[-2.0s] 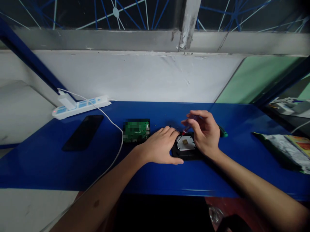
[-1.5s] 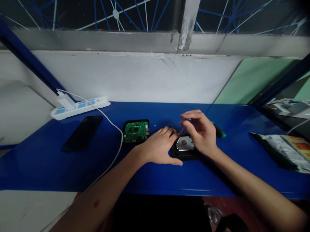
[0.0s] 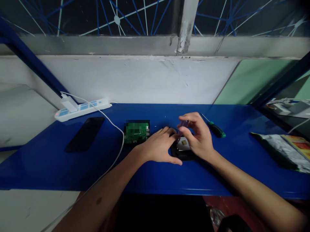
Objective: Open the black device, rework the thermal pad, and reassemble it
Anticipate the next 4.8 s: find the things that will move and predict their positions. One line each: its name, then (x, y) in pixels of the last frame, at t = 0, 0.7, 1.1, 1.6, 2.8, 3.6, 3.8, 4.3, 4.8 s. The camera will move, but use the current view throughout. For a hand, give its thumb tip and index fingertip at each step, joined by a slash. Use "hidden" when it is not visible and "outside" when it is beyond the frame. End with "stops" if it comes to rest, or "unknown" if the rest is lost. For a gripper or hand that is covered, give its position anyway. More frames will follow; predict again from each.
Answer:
right hand: (180, 128)/(179, 119) (181, 127)/(179, 120) (186, 125)/(180, 119) (180, 128)/(179, 122) (179, 129)/(180, 121) (186, 125)/(180, 118) (180, 128)/(180, 119) (186, 126)/(180, 119) (187, 126)/(181, 119)

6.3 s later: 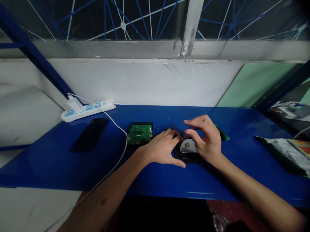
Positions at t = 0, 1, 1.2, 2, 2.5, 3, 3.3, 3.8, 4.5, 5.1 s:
small screwdriver with red and clear handle: (187, 134) (196, 127) (197, 121) (188, 121) (200, 119) (198, 122) (198, 123) (197, 123) hidden hidden
silver metal plate with yellow thermal pad: (188, 146) (188, 146) (188, 146) (188, 146) (188, 146) (188, 146) (188, 146) (185, 145) (187, 139) (187, 136)
left hand: (186, 169)/(185, 140) (186, 170)/(183, 142) (186, 168)/(182, 139) (181, 141)/(178, 133) (180, 139)/(175, 130) (186, 171)/(184, 137) (186, 168)/(185, 138) (182, 171)/(182, 136) (184, 158)/(183, 130) (183, 144)/(183, 129)
right hand: (185, 130)/(184, 123) (206, 118)/(205, 109) (209, 113)/(208, 106) (196, 116)/(195, 113) (206, 109)/(209, 104) (195, 123)/(195, 121) (193, 119)/(193, 117) (190, 158)/(187, 139) (189, 149)/(188, 134) (189, 146)/(189, 128)

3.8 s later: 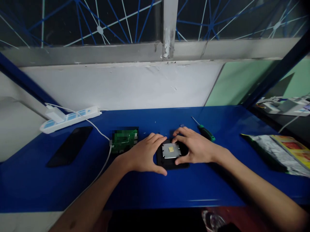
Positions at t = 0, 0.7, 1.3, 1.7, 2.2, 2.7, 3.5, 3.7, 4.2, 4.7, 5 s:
silver metal plate with yellow thermal pad: (171, 150) (171, 143) (170, 142) (169, 140) (168, 139) (167, 139) (169, 142) (173, 145) (167, 139) stops
left hand: (167, 178)/(168, 140) (169, 164)/(168, 135) (168, 149)/(167, 134) (168, 148)/(166, 133) (167, 147)/(164, 133) (166, 146)/(165, 132) (176, 156)/(171, 133) (179, 161)/(174, 135) (168, 148)/(165, 130) (165, 145)/(162, 130) (165, 145)/(162, 129)
right hand: (176, 163)/(173, 143) (174, 154)/(173, 139) (173, 152)/(172, 133) (173, 153)/(171, 129) (173, 149)/(169, 128) (172, 149)/(171, 131) (168, 162)/(165, 132) (169, 161)/(166, 137) (171, 148)/(168, 129) (172, 147)/(170, 128) (172, 146)/(170, 128)

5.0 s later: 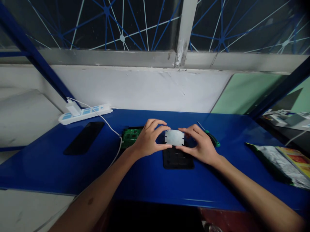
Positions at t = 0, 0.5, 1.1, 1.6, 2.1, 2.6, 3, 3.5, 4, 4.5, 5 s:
silver metal plate with yellow thermal pad: (174, 138) (174, 142) (176, 143) (175, 142) (173, 139) (174, 138) (174, 139) (177, 149) (176, 151) stops
left hand: (171, 145)/(170, 130) (171, 148)/(172, 133) (182, 155)/(179, 135) (180, 154)/(177, 134) (173, 148)/(172, 132) (171, 147)/(171, 132) (171, 148)/(172, 133) (173, 157)/(174, 145) (174, 158)/(173, 150) stops
right hand: (178, 146)/(178, 129) (177, 152)/(176, 132) (173, 160)/(173, 138) (175, 152)/(174, 135) (177, 148)/(176, 131) (179, 146)/(178, 130) (179, 148)/(178, 132) (181, 158)/(178, 143) (180, 160)/(178, 146) (181, 161)/(179, 146) (187, 132)/(185, 128)

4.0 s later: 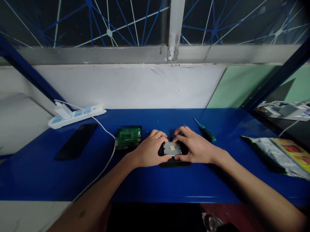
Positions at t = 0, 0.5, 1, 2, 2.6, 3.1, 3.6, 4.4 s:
small screwdriver with red and clear handle: (185, 126) (185, 126) (185, 126) (180, 125) (177, 126) (179, 125) (190, 126) (189, 128)
left hand: (170, 157)/(169, 148) (170, 156)/(171, 147) (170, 155)/(171, 146) (152, 127)/(155, 126) (154, 130)/(157, 129) (156, 131)/(158, 130) (171, 147)/(169, 140) (182, 163)/(181, 146)
right hand: (177, 158)/(174, 143) (177, 158)/(175, 144) (183, 130)/(181, 125) (187, 122)/(192, 116) (181, 125)/(187, 121) (184, 122)/(191, 118) (193, 117)/(197, 113) (191, 120)/(195, 115)

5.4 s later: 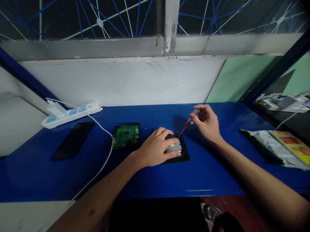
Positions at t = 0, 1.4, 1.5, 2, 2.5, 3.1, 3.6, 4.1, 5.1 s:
left hand: (180, 155)/(179, 142) (176, 150)/(173, 143) (176, 150)/(173, 142) (177, 149)/(173, 142) (177, 150)/(173, 142) (178, 150)/(177, 141) stops
right hand: (190, 114)/(194, 109) (189, 115)/(192, 110) (189, 115)/(193, 110) (189, 115)/(193, 110) (189, 115)/(193, 110) (190, 115)/(193, 110) (190, 115)/(193, 110) (192, 116)/(196, 109) (187, 126)/(189, 114)

